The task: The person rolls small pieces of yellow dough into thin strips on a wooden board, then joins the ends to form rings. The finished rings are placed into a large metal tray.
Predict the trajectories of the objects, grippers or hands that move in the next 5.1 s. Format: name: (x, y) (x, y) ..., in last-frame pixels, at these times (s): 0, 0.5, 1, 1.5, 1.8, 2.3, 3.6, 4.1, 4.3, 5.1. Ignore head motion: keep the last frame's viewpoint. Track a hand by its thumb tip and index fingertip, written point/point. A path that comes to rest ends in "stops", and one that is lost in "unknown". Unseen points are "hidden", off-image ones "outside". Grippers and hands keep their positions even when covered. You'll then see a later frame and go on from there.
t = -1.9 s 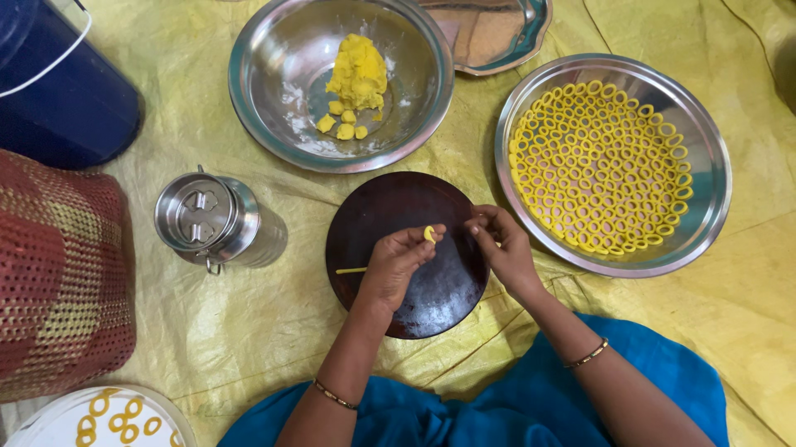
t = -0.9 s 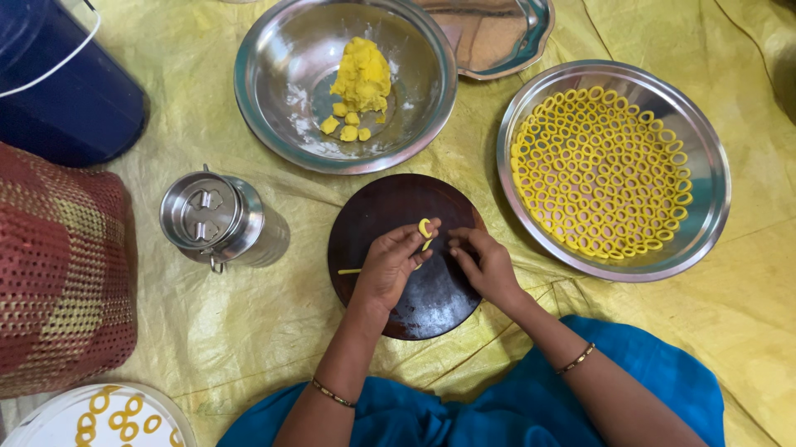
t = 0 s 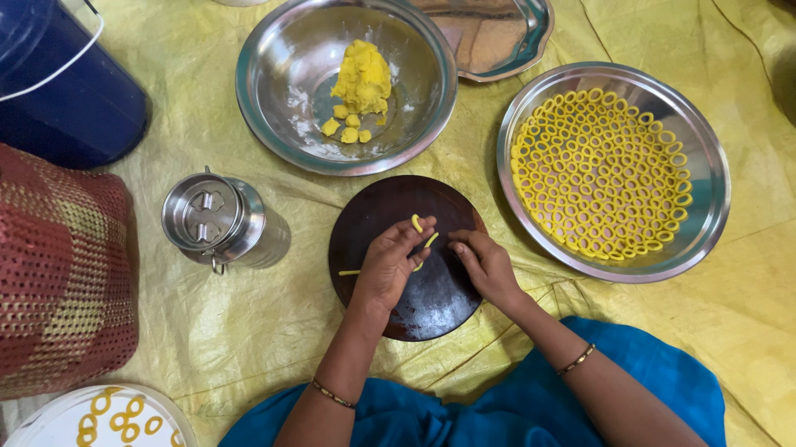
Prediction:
thin yellow dough strip: (358, 272) (358, 272) (392, 268) (390, 269) (379, 270) (370, 272) (367, 273) (415, 267) (415, 267) (428, 249)
yellow dough ring: (417, 223) (446, 249) (459, 242) (471, 235) (554, 197) (544, 203) (545, 232) hidden hidden hidden
left hand: (412, 231)/(420, 224) (448, 257)/(439, 253) (450, 265)/(449, 253) (462, 265)/(457, 241) (446, 258)/(439, 239) (432, 253)/(426, 238) (427, 247)/(423, 234) (416, 243)/(411, 227) (403, 239)/(398, 224) (425, 248)/(414, 234)
right hand: (457, 246)/(453, 236) (462, 242)/(452, 235) (457, 250)/(452, 238) (482, 232)/(481, 217) (534, 184)/(539, 174) (528, 194)/(534, 185) (534, 236)/(546, 231) (507, 222)/(515, 222) (511, 219)/(517, 222) (456, 241)/(454, 233)

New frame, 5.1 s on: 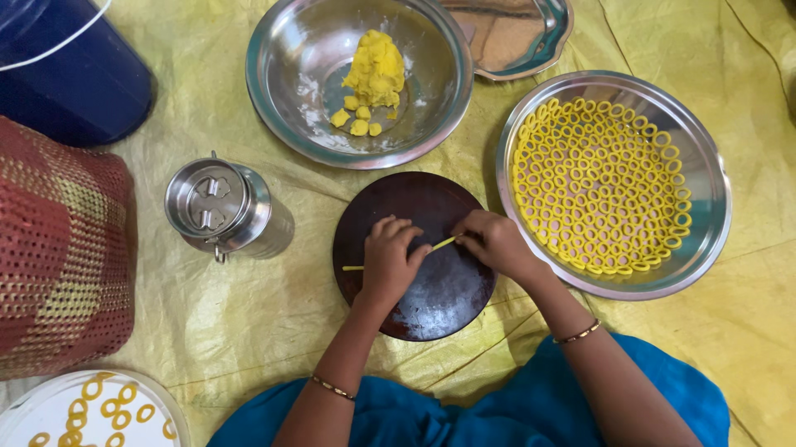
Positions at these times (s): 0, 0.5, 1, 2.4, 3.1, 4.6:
thin yellow dough strip: (432, 248) (429, 247) (426, 246) (427, 242) hidden (411, 250)
left hand: (428, 247)/(417, 232) (426, 256)/(418, 236) (428, 255)/(422, 245) (430, 240)/(433, 239) (420, 238)/(430, 244) (437, 250)/(437, 233)
right hand: (460, 242)/(458, 233) (455, 239)/(450, 221) (460, 233)/(460, 226) (440, 243)/(444, 220) (446, 235)/(442, 217) (444, 244)/(438, 215)

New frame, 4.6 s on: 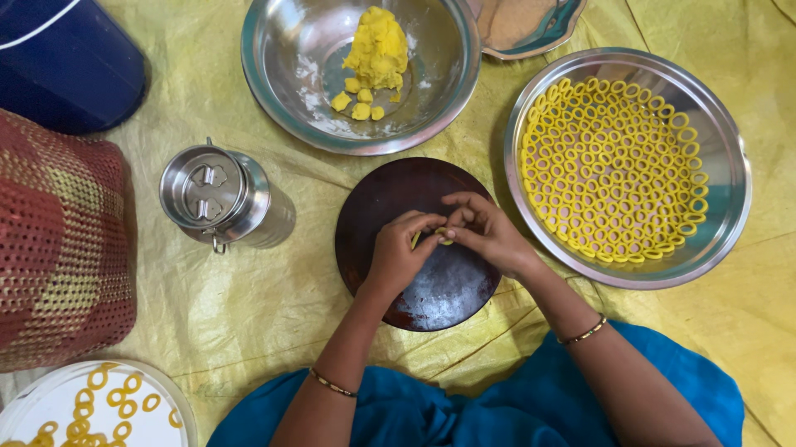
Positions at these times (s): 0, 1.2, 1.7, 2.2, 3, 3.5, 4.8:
thin yellow dough strip: (415, 238) hidden hidden hidden (416, 234) (428, 223) (428, 223)
yellow dough ring: (444, 236) (433, 223) (424, 219) (419, 221) (418, 216) (416, 210) (479, 191)
left hand: (442, 238)/(442, 221) (430, 226)/(435, 224) (417, 215)/(427, 218) (413, 211)/(422, 216) (413, 213)/(421, 214) (419, 220)/(423, 210) (420, 224)/(428, 211)
right hand: (449, 232)/(443, 202) (459, 215)/(457, 194) (456, 215)/(451, 201) (453, 216)/(449, 204) (457, 215)/(453, 203) (455, 218)/(451, 206) (491, 192)/(496, 172)

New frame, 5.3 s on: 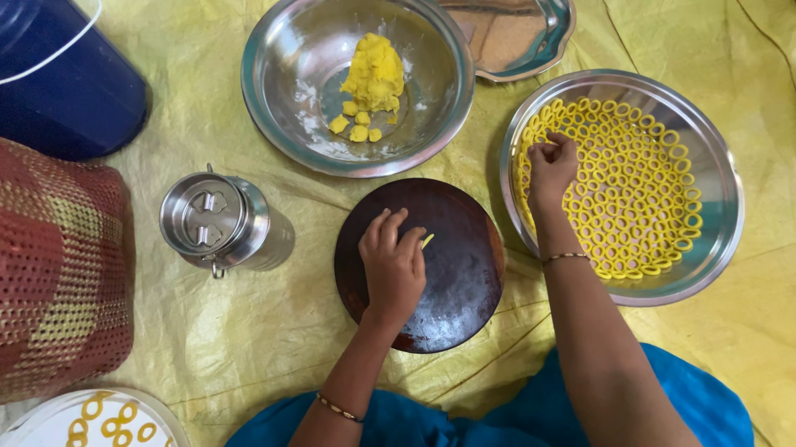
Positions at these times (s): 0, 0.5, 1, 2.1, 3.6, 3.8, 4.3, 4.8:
thin yellow dough strip: (427, 241) (427, 241) (427, 241) (444, 251) (467, 233) (464, 239) (425, 262) (438, 292)
left hand: (417, 245)/(420, 232) (422, 244)/(424, 235) (417, 238)/(423, 233) (433, 274)/(432, 248) (388, 213)/(383, 211) (392, 212)/(388, 210) (394, 214)/(389, 212) (396, 217)/(390, 216)
right hand: (531, 143)/(548, 131) (523, 145)/(534, 129) (545, 142)/(565, 122) (472, 250)/(470, 240) (380, 224)/(374, 181) (386, 255)/(388, 204) (412, 242)/(413, 196) (423, 320)/(416, 265)

